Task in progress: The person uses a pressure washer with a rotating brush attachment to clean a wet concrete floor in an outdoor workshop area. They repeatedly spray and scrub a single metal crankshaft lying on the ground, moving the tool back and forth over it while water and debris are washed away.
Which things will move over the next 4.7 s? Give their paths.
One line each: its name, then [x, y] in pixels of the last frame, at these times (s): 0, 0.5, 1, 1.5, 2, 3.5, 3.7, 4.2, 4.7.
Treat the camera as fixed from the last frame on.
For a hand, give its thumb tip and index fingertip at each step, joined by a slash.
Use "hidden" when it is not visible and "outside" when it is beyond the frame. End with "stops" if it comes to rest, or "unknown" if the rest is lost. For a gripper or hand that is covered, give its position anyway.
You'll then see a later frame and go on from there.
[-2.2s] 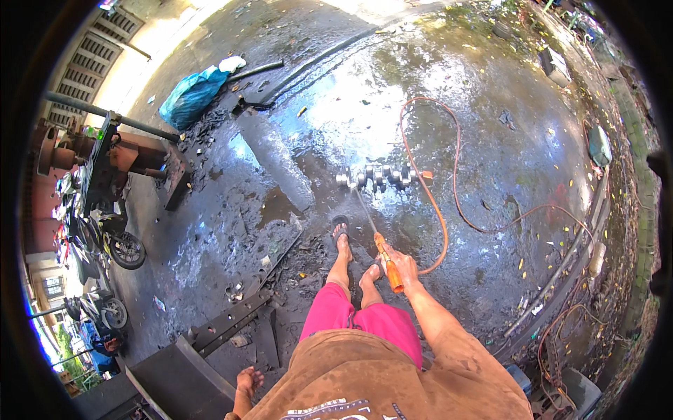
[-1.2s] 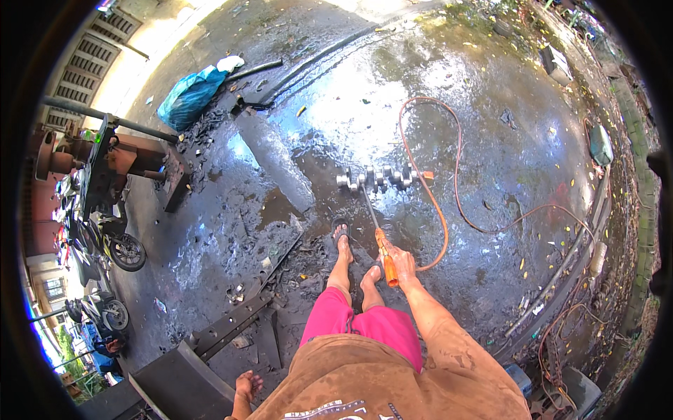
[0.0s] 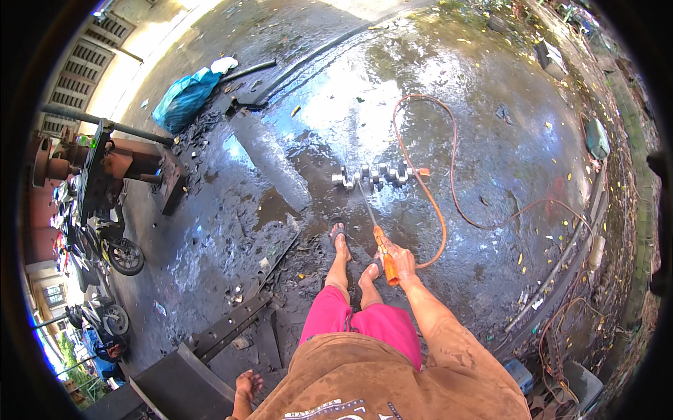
orange pressure washer spray gun: [382, 245] [416, 241] [418, 240] [418, 237] [417, 237] [437, 244] stops
left hand: [249, 371]/[252, 370] [251, 360]/[254, 360] [247, 364]/[249, 363] [247, 367]/[249, 367] [246, 368]/[248, 368] [233, 365]/[235, 365] stops
right hand: [384, 254]/[383, 237] [415, 249]/[419, 235] [417, 247]/[420, 234] [414, 243]/[418, 229] [414, 244]/[418, 232] [437, 248]/[441, 243] [439, 249]/[442, 244] [441, 248]/[444, 242] [442, 245]/[444, 239]

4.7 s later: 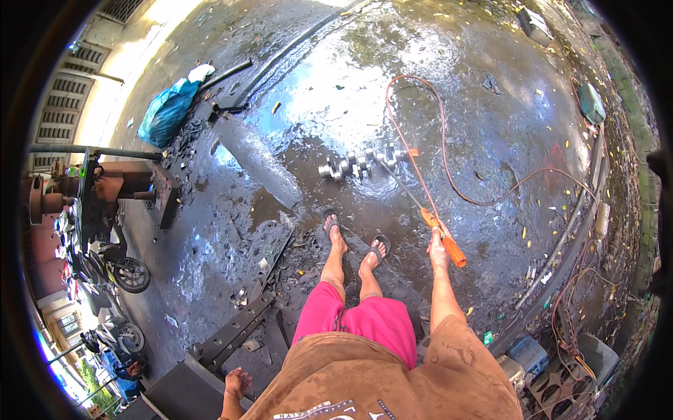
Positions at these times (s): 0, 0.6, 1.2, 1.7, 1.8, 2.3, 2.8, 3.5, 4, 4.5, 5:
orange pressure washer spray gun: [432, 223] [433, 226] [431, 221] [432, 221] [433, 224] [438, 227] [437, 225] [444, 223] [441, 218] [442, 218] [477, 205]
left hand: [239, 367]/[241, 367] [239, 370]/[241, 370] [239, 367]/[241, 367] [239, 366]/[241, 366] [239, 365]/[242, 365] [241, 363]/[243, 363] [241, 365]/[244, 366] [242, 364]/[244, 365] [241, 365]/[243, 365] [242, 365]/[244, 366] [260, 346]/[262, 346]
right hand: [434, 228]/[438, 222] [434, 230]/[437, 224] [434, 227]/[437, 221] [434, 229]/[436, 224] [435, 232]/[439, 226] [441, 235]/[443, 230] [440, 231]/[446, 225] [446, 229]/[451, 222] [443, 225]/[446, 221] [443, 224]/[447, 219] [482, 213]/[485, 207]

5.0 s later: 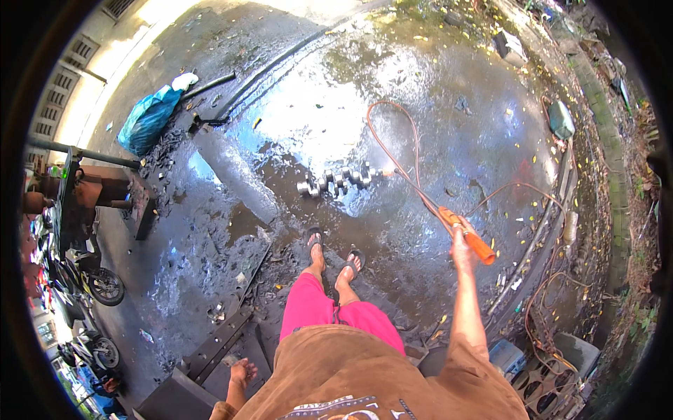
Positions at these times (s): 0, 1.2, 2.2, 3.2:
orange pressure washer spray gun: [450, 219] [351, 101] [386, 54] [481, 117]
left hand: [245, 359]/[247, 359] [332, 346]/[335, 345] [436, 335]/[437, 333] [460, 319]/[457, 317]
right hand: [455, 226]/[458, 221] [359, 45]/[363, 50] [392, 36]/[388, 40] [499, 73]/[474, 78]

